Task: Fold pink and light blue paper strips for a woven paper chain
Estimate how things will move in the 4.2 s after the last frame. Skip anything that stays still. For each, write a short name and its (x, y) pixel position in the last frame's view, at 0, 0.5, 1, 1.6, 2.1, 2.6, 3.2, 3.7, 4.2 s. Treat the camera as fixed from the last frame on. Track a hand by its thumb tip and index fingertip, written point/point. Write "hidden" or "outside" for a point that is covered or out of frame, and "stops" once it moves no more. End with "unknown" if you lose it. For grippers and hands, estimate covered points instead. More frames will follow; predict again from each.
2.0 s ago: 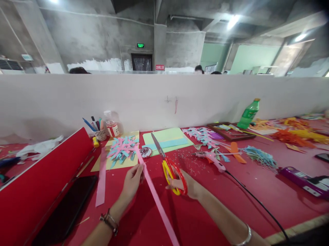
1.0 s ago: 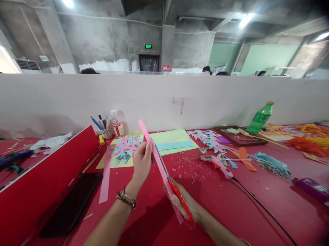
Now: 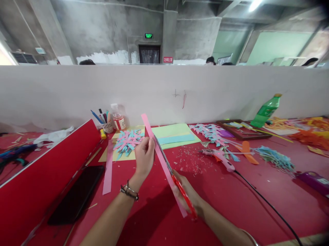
scissors with red and yellow handles: (173, 175) (172, 175) (173, 170) (168, 178) (170, 178) (183, 161) stops
long pink paper strip: (163, 164) (164, 164) (164, 163) (145, 206) (145, 206) (144, 211) (144, 205) (146, 192) (146, 192)
left hand: (152, 139)/(150, 151) (153, 139)/(152, 151) (153, 137)/(153, 150) (149, 148)/(154, 151) (140, 143)/(143, 145) (157, 170)/(156, 169) (156, 164)/(156, 166) (143, 149)/(148, 145) (155, 166)/(162, 168)
right hand: (168, 186)/(168, 184) (169, 185)/(172, 187) (172, 177)/(173, 184) (181, 174)/(170, 197) (182, 174)/(173, 195) (186, 161)/(178, 172) (181, 163)/(175, 172) (179, 165)/(175, 173) (177, 167)/(174, 174)

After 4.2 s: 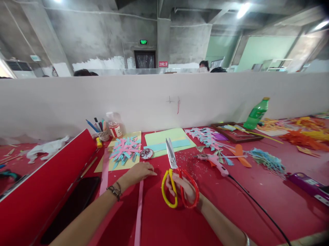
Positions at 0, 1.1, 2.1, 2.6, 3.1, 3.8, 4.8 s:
scissors with red and yellow handles: (175, 169) (174, 170) (174, 168) hidden hidden (165, 149) (165, 149)
long pink paper strip: (140, 207) (140, 207) (138, 210) (138, 214) (136, 211) (127, 209) (123, 209)
left hand: (152, 174)/(158, 176) (155, 176)/(154, 164) (142, 155)/(142, 157) (137, 170)/(131, 170) (141, 179)/(137, 182) (139, 180)/(136, 183) (138, 180)/(136, 181)

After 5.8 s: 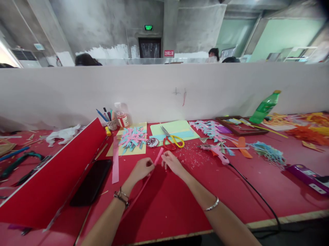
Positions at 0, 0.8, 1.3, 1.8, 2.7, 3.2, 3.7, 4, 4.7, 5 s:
long pink paper strip: (142, 189) (167, 197) (166, 197) (160, 199) (167, 200) (170, 198) (168, 197) (169, 195) (166, 196) (166, 192)
left hand: (152, 165)/(152, 167) (166, 157)/(166, 159) (164, 152)/(165, 159) (164, 152)/(165, 159) (162, 150)/(164, 159) (164, 152)/(166, 160) (165, 153)/(167, 160) (164, 153)/(166, 160) (164, 153)/(163, 159) (163, 152)/(162, 158)
right hand: (162, 156)/(163, 159) (167, 155)/(168, 159) (167, 150)/(170, 159) (165, 153)/(166, 159) (164, 153)/(165, 160) (165, 152)/(167, 160) (168, 151)/(169, 158) (166, 154)/(168, 160) stops

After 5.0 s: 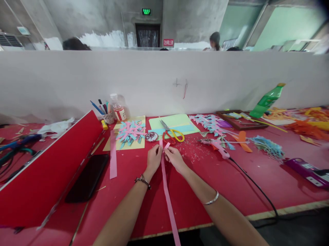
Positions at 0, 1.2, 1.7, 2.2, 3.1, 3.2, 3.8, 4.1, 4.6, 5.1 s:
long pink paper strip: (166, 187) (167, 178) (168, 173) (166, 171) (166, 166) (166, 165) (167, 165) (164, 165) (164, 163) (164, 159)

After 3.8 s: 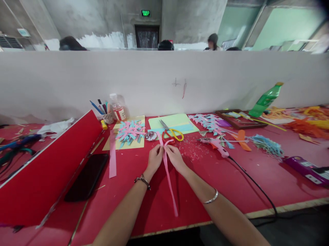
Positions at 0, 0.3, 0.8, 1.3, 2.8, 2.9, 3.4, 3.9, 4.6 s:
long pink paper strip: (166, 164) (164, 164) (164, 162) (164, 158) (165, 155) (165, 155) (166, 152) stops

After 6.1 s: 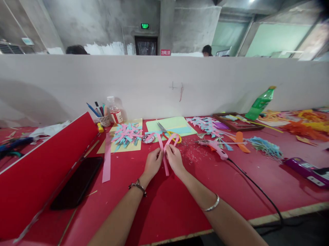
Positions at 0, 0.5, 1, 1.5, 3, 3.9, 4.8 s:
long pink paper strip: (164, 152) (161, 154) (161, 152) (162, 151) (162, 149) (159, 144) (160, 151)
left hand: (164, 151)/(163, 157) (160, 148)/(161, 154) (160, 149)/(161, 156) (162, 150)/(163, 157) (160, 148)/(161, 156) (159, 148)/(162, 155) (158, 151)/(157, 151)
right hand: (166, 147)/(166, 154) (164, 148)/(164, 154) (162, 149)/(163, 156) (164, 147)/(165, 154) (164, 148)/(164, 155) (162, 149)/(162, 157) (166, 148)/(163, 138)

